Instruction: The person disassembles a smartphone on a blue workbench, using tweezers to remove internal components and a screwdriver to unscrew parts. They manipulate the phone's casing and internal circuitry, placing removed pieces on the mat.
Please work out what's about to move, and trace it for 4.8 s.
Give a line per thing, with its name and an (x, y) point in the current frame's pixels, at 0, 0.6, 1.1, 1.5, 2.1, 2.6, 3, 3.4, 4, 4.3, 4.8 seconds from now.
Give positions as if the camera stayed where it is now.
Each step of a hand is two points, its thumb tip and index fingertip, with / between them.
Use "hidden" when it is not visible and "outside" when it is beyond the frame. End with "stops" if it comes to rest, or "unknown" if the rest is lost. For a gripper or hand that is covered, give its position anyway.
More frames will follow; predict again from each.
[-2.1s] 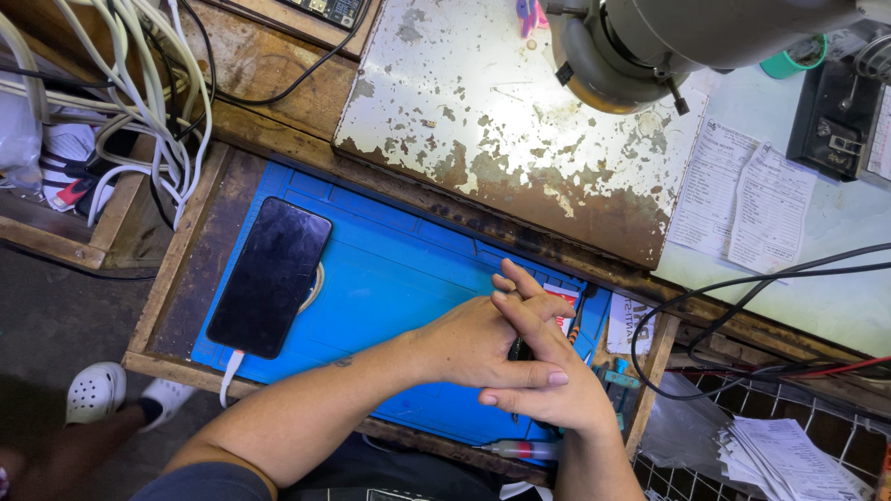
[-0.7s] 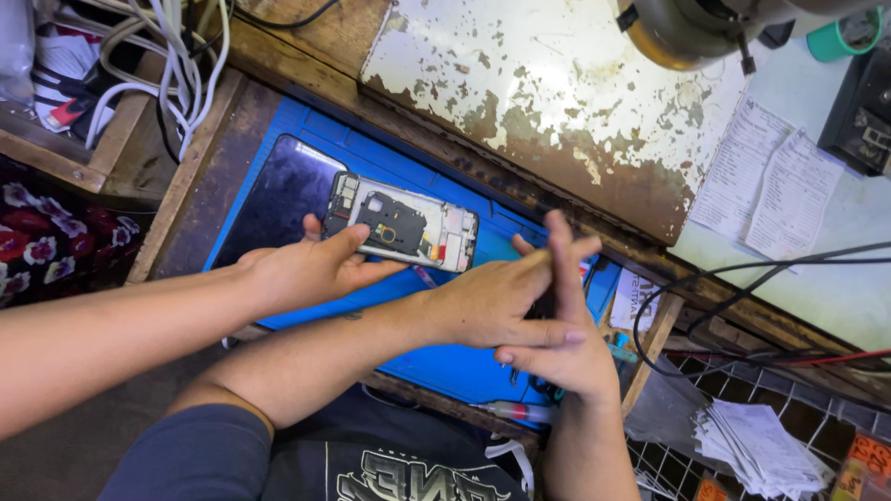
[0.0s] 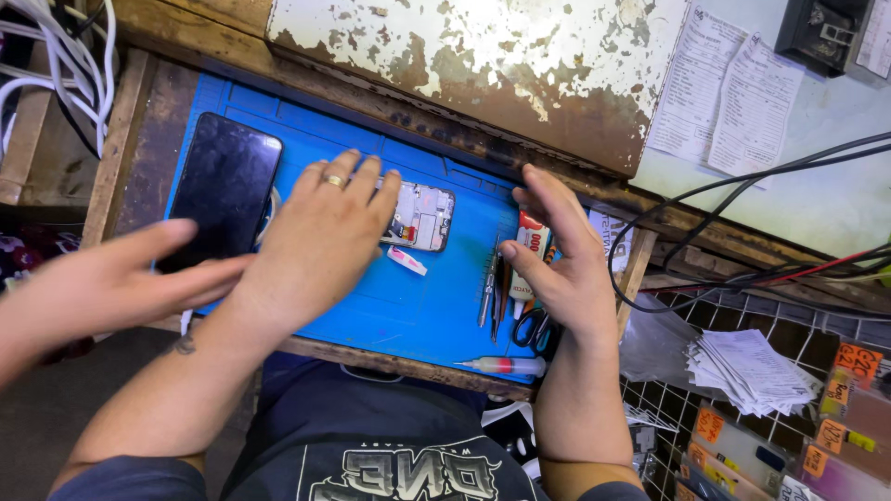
opened smartphone with exposed silver frame: (397, 213) (399, 232) (403, 225) stops
small black phone cover plate: (375, 213) (396, 232) (393, 224) (389, 305) (388, 288) stops
small pink and white label: (406, 260) (406, 260) (406, 260) (406, 260) (406, 260) (406, 260) (406, 260) (419, 267) (725, 314) hidden hidden
left hand: (371, 218)/(387, 169) (377, 262)/(400, 191) (375, 239)/(374, 221) (381, 310)/(381, 295) (399, 212)/(397, 210) (401, 209)/(391, 210) (398, 209)/(389, 205) (396, 210)/(387, 207) (396, 203)/(391, 197) (393, 205)/(388, 199) (390, 208)/(391, 196)
right hand: (502, 247)/(529, 174) (478, 250)/(488, 192) (474, 244)/(485, 192) (471, 246)/(481, 195) (463, 241)/(465, 208) (462, 243)/(463, 210) (448, 287)/(449, 275) (428, 272)/(440, 280) (723, 336)/(724, 345) (700, 392)/(712, 394) (470, 300)/(464, 281)

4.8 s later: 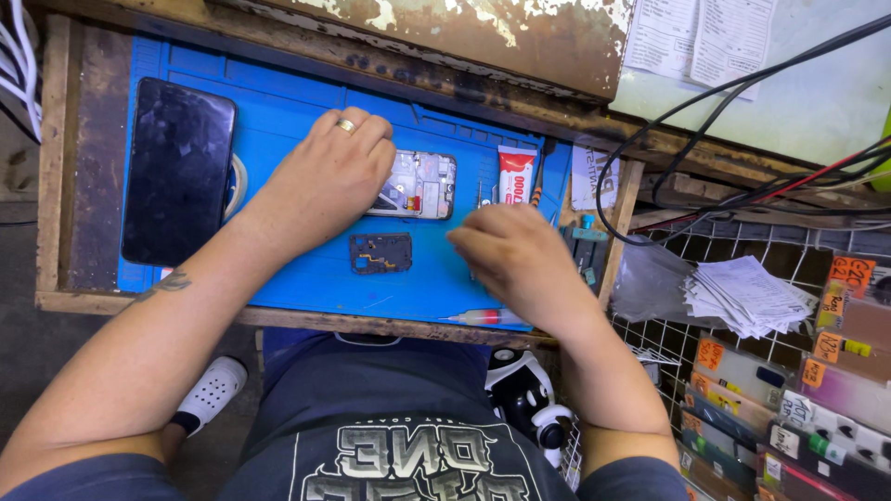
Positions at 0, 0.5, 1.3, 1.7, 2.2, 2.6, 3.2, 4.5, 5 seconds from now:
left hand: (374, 172)/(374, 159) (377, 169)/(370, 159) (391, 165)/(381, 147) (389, 166)/(378, 153) (384, 170)/(373, 159) (372, 180)/(366, 176) (432, 201)/(419, 175) (322, 185)/(319, 158) (341, 188)/(332, 177)
right hand: (466, 258)/(457, 239) (415, 232)/(416, 228) (421, 215)/(429, 216) (572, 251)/(577, 257) (699, 269)/(738, 248) (528, 205)/(530, 175) (433, 216)/(434, 202) (477, 182)/(480, 175) (470, 191)/(471, 185)

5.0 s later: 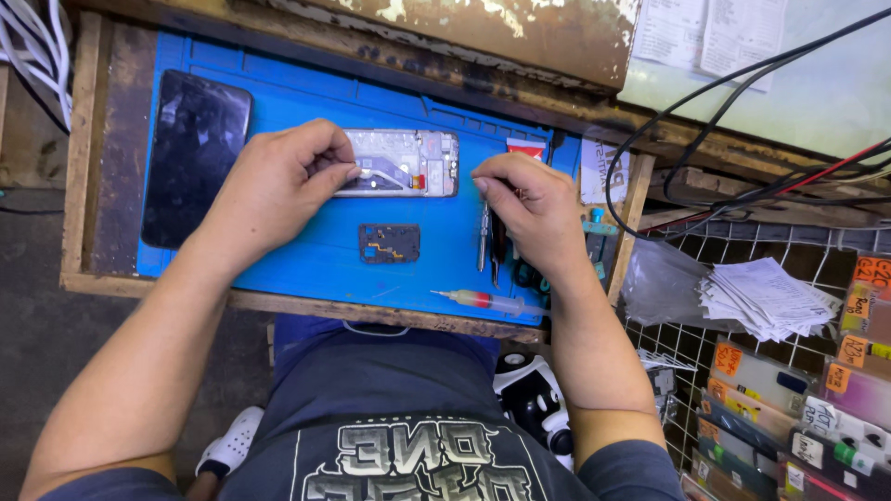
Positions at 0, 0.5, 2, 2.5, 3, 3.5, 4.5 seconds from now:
opened smartphone with exposed silver frame: (386, 163) (386, 163) (386, 163) (386, 163) (386, 163) (388, 170) (376, 184)
small black phone cover plate: (390, 242) (400, 244) (425, 13) (425, 13) hidden hidden hidden
left hand: (353, 180)/(345, 169) (395, 267)/(402, 230) unknown
right hand: (480, 182)/(481, 177) (467, 196)/(469, 189) (511, 146)/(511, 139) (484, 30)/(486, 24) (465, 245)/(454, 231) (398, 312)/(405, 307) (396, 319)/(405, 315)

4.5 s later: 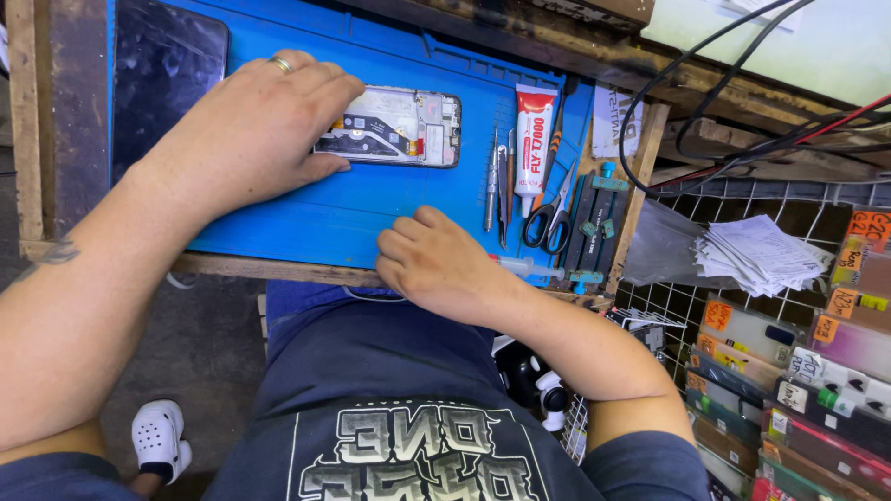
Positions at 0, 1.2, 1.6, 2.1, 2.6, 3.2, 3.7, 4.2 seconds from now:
opened smartphone with exposed silver frame: (373, 125) (382, 130) (385, 127) (391, 95) (390, 106) (387, 123) (395, 92) (396, 97)
left hand: (334, 168)/(355, 87) (353, 151)/(356, 120) (356, 145)/(363, 118) (364, 89)/(361, 79) (362, 104)/(359, 91) (343, 141)/(339, 127) (344, 86)/(368, 64) (343, 96)/(359, 79)
right hand: (394, 281)/(403, 277) (384, 277)/(389, 268) (384, 267)/(387, 255) unknown

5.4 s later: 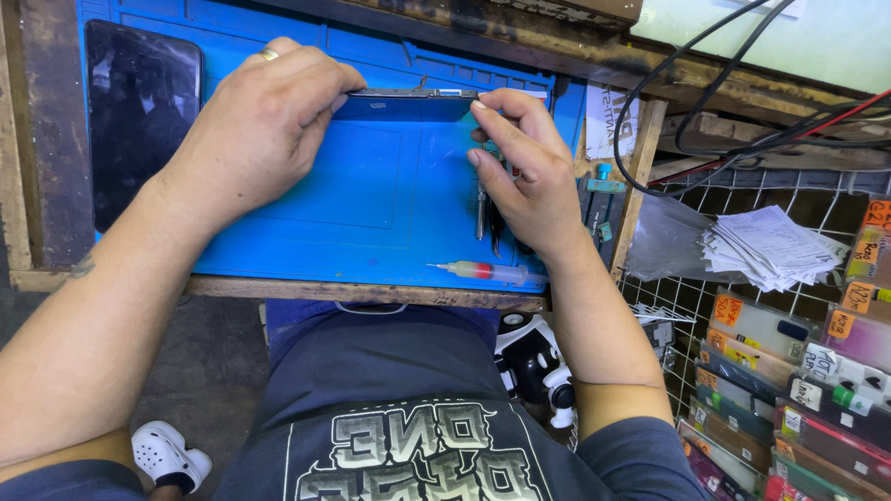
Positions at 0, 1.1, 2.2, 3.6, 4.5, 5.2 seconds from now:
opened smartphone with exposed silver frame: (383, 104) (374, 129) (373, 138) (396, 123) (385, 134) (395, 152)
left hand: (332, 107)/(347, 92) (334, 178)/(352, 84) (325, 183)/(342, 90) (337, 176)/(340, 86) (322, 173)/(332, 89) (325, 200)/(339, 120)
right hand: (470, 153)/(470, 106) (465, 151)/(466, 111) (475, 157)/(476, 125) (473, 174)/(475, 157) (471, 176)/(470, 153) (458, 185)/(446, 138)

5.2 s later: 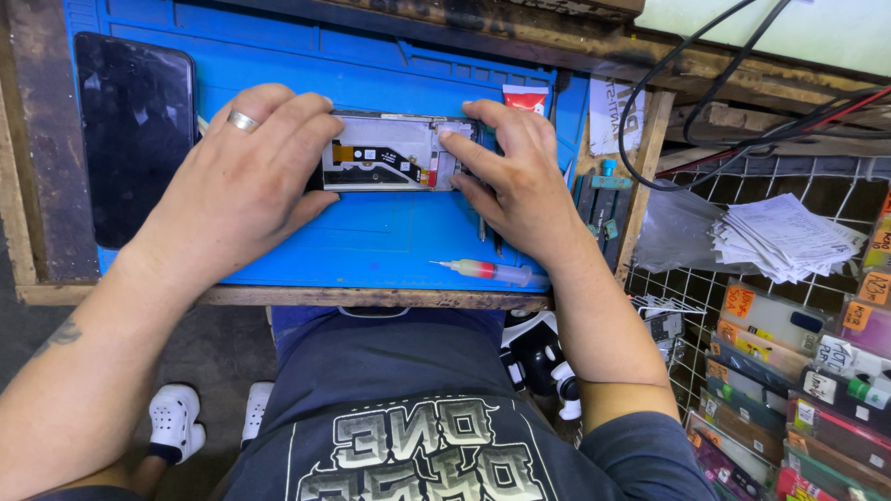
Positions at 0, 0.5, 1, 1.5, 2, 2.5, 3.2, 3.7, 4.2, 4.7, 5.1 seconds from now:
opened smartphone with exposed silver frame: (394, 152) (397, 161) (395, 174) (394, 189) (399, 195) (401, 195) (395, 191) (397, 168) (404, 175) (407, 172) (408, 157)
black tweezers: (497, 239) (497, 239) (497, 239) (497, 239) (497, 239) (497, 239) (497, 239) (497, 239) (497, 212) (604, 199) (540, 214)
left hand: (324, 203)/(334, 122) (328, 205)/(339, 147) (313, 194)/(346, 176) (322, 204)/(368, 185) (341, 217)/(382, 194) (343, 217)/(384, 196) (333, 206)/(383, 187) (332, 188)/(361, 134) (339, 195)/(367, 148) (360, 192)/(378, 140) (369, 189)/(379, 116)
right hand: (460, 183)/(446, 136) (456, 188)/(438, 147) (460, 207)/(441, 181) (447, 220)/(442, 202) (456, 208)/(443, 198) (460, 206)/(447, 198) (451, 209)/(440, 192) (569, 190)/(576, 179) (513, 245)/(522, 213) (563, 221)/(596, 197) (522, 207)/(529, 178)

